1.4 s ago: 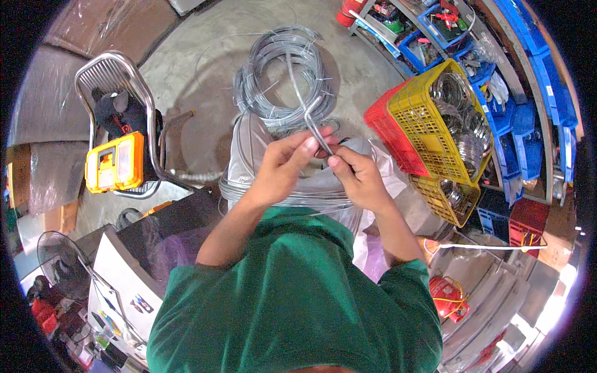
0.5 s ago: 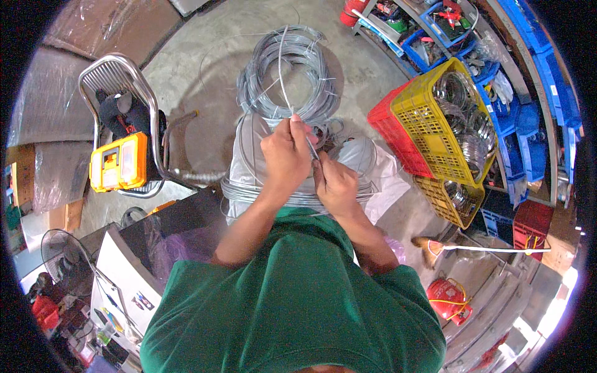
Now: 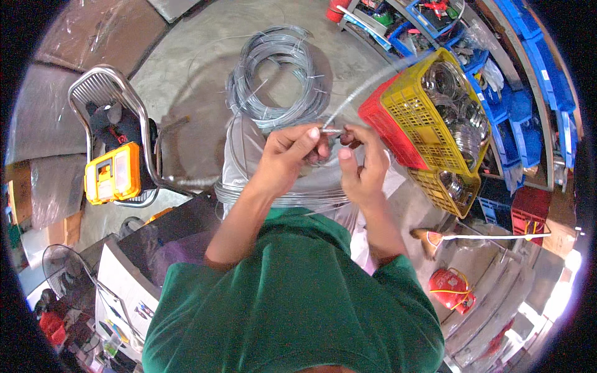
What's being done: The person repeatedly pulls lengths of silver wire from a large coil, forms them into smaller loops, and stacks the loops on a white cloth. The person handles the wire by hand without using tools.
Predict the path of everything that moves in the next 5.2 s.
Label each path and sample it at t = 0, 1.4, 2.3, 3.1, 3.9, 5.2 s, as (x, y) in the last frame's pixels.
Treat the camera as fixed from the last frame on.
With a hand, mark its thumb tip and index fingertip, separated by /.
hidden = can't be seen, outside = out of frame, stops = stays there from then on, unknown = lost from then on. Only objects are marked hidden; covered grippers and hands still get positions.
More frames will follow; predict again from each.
length of silver wire: (331, 121) (340, 232) (334, 228) (347, 206) (374, 96) outside
left hand: (313, 131)/(331, 134) (323, 232)/(325, 228) (331, 229)/(323, 229) (339, 210)/(336, 208) (338, 128)/(339, 137) outside
right hand: (339, 145)/(343, 137) (338, 238)/(340, 232) (327, 237)/(334, 238) (350, 213)/(347, 209) (437, 73)/(419, 65) outside/(354, 0)

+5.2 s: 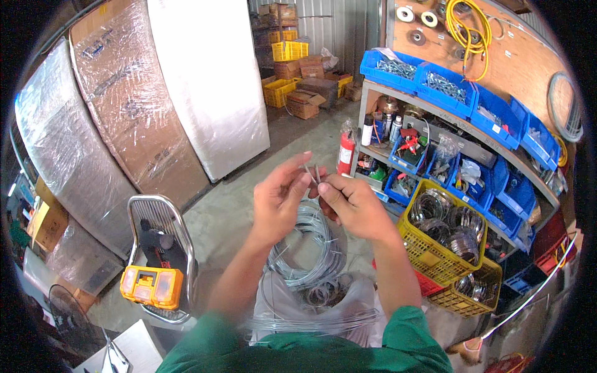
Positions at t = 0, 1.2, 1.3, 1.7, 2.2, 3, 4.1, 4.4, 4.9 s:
length of silver wire: (314, 177) (331, 286) (335, 284) (346, 265) (286, 220) (306, 268) (281, 249) (275, 244) (236, 224)
left hand: (307, 175)/(309, 153) (325, 297)/(328, 304) (332, 297)/(334, 301) (331, 277)/(333, 288) (304, 245)/(300, 251) (312, 301)/(307, 296) (235, 233)/(238, 266) (229, 234)/(230, 259) (207, 231)/(223, 255)
right hand: (320, 185)/(314, 197) (347, 280)/(344, 279) (348, 280)/(344, 278) (349, 255)/(345, 250) (308, 281)/(305, 279) (327, 301)/(328, 294) (321, 249)/(315, 243) (331, 239)/(321, 244) (295, 293)/(292, 294)

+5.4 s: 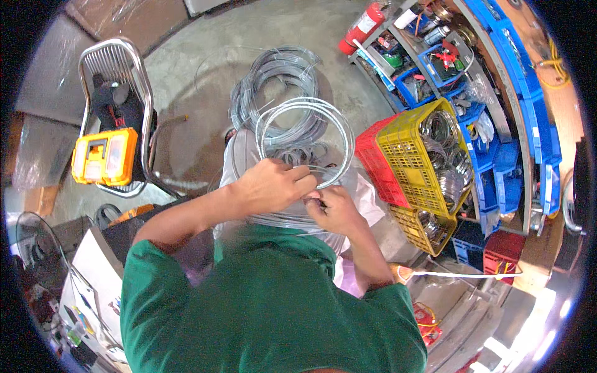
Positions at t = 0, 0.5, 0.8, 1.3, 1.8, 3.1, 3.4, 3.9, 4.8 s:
length of silver wire: (304, 142) (283, 157) (282, 157) (291, 182) (274, 181) (285, 148) (254, 113) (275, 184) (324, 143)
left hand: (308, 197)/(296, 186) (293, 204)/(280, 192) (288, 207)/(272, 194) (286, 233)/(271, 216) (215, 145)/(200, 192) (263, 125)/(267, 152) (202, 86)/(208, 110) (238, 152)/(222, 192) (274, 127)/(279, 157)
right hand: (307, 202)/(308, 198) (312, 207)/(320, 200) (321, 214)/(331, 208) (329, 235)/(336, 226) (383, 148)/(391, 145) (296, 176)/(288, 172) (343, 190)/(340, 197) (419, 190)/(425, 193) (355, 145)/(345, 142)

